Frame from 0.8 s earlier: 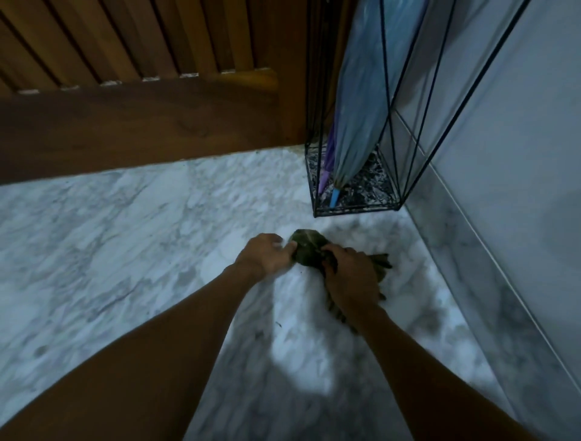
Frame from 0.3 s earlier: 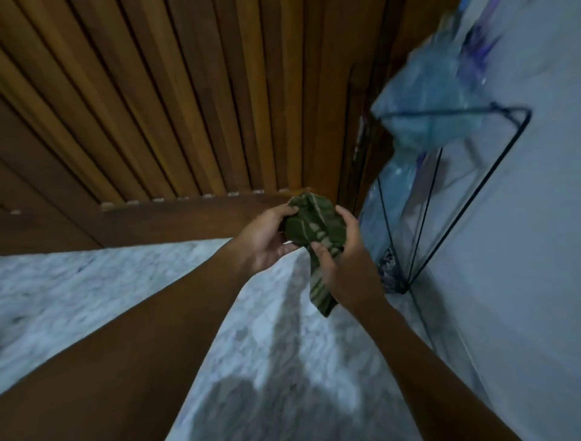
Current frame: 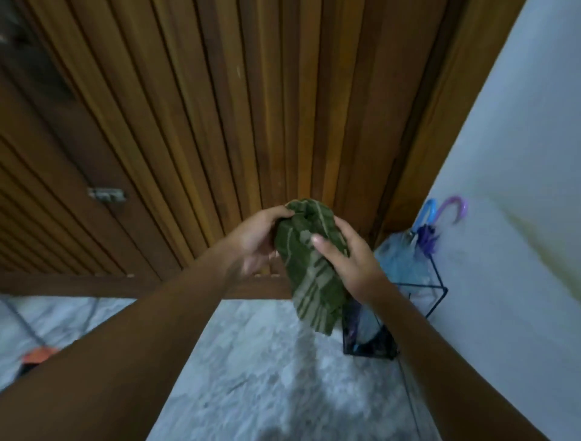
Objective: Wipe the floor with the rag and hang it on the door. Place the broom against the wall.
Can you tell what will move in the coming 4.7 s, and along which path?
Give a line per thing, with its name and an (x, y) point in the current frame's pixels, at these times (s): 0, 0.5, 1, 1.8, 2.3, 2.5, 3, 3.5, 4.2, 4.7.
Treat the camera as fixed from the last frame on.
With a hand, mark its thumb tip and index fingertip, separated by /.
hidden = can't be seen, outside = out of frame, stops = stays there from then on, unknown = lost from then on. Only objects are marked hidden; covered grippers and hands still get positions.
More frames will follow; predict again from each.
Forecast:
green striped rag: (310, 262) outside outside outside outside outside outside outside outside hidden
gray-handled broom with orange head: (20, 321) (20, 321) (20, 321) (20, 321) (20, 321) (20, 321) outside outside outside hidden
left hand: (296, 212)/(309, 216) outside outside outside outside outside outside outside outside unknown
right hand: (313, 237)/(315, 218) outside outside outside outside outside outside outside outside outside

